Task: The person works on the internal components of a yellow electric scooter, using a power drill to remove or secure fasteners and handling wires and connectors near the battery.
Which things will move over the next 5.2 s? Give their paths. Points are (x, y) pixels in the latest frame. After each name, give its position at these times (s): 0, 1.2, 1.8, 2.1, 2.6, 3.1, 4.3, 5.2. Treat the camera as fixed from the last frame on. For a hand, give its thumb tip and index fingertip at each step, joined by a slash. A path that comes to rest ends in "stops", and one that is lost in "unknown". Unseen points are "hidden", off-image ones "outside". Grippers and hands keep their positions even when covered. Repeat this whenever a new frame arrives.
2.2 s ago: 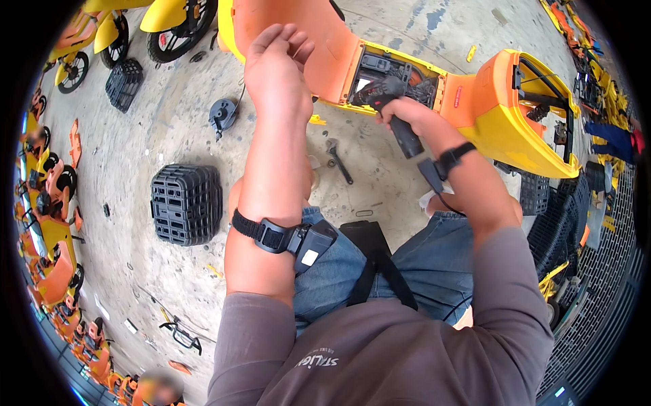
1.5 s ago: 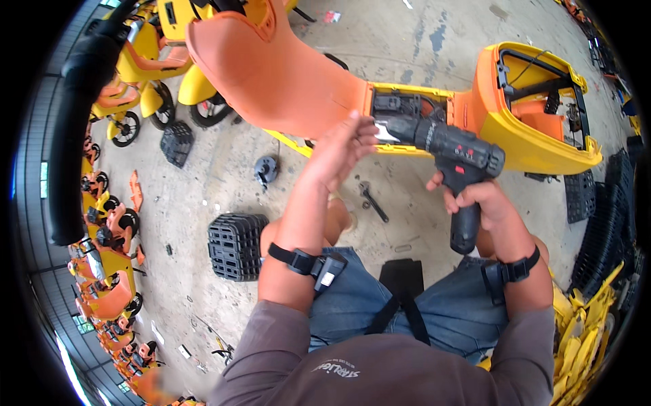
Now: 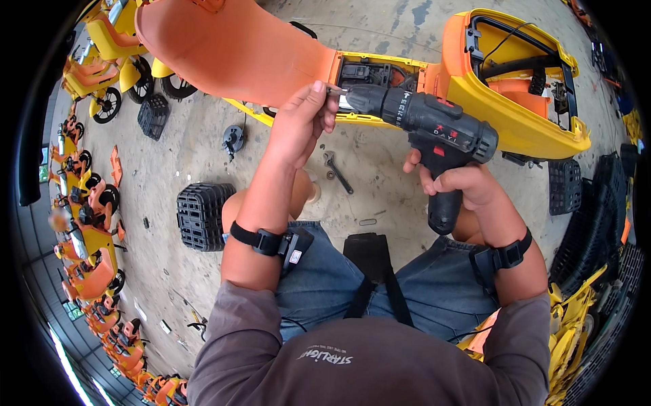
black cordless drill: (437, 127) (433, 128) (433, 130) (433, 130) (432, 131) (436, 132) (430, 104) (411, 104)
small metal screwdriver bit: (336, 89) (331, 100) (333, 103) (334, 103) (334, 107) (335, 109) hidden hidden
left hand: (319, 82)/(338, 95) (317, 79)/(320, 112) (320, 80)/(322, 110) (319, 80)/(322, 111) (323, 81)/(325, 115) (325, 79)/(324, 115) (375, 152)/(378, 154) (407, 138)/(414, 120)
right hand: (444, 185)/(413, 152) (440, 189)/(409, 151) (439, 190)/(410, 151) (438, 191)/(410, 155) (439, 192)/(410, 157) (441, 193)/(412, 159) (423, 148)/(412, 125) (399, 130)/(411, 120)

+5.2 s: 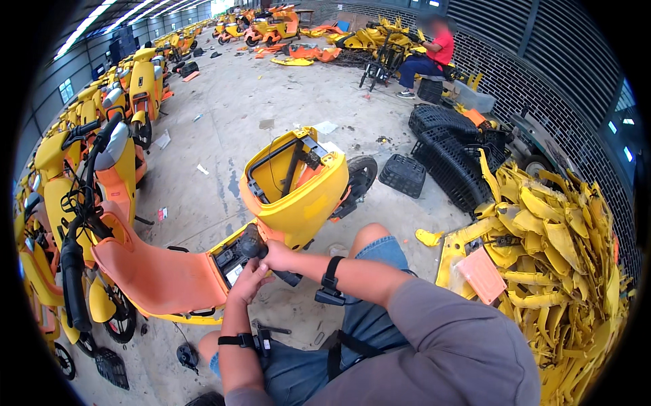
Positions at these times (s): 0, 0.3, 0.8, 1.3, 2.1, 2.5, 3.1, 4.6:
black cordless drill: (254, 247) (250, 247) (242, 268) (232, 244) (229, 216) (279, 246) (285, 246) (297, 255)
left hand: (264, 262)/(265, 253) (256, 252)/(261, 250) (247, 260)/(250, 259) (245, 237)/(248, 236) (229, 227)/(242, 216) (289, 253)/(289, 251) (297, 257)/(291, 252) (311, 268)/(303, 261)
right hand: (260, 264)/(263, 254) (257, 267)/(261, 257) (301, 294)/(300, 289) (322, 302)/(322, 300) (352, 252)/(354, 245) unknown

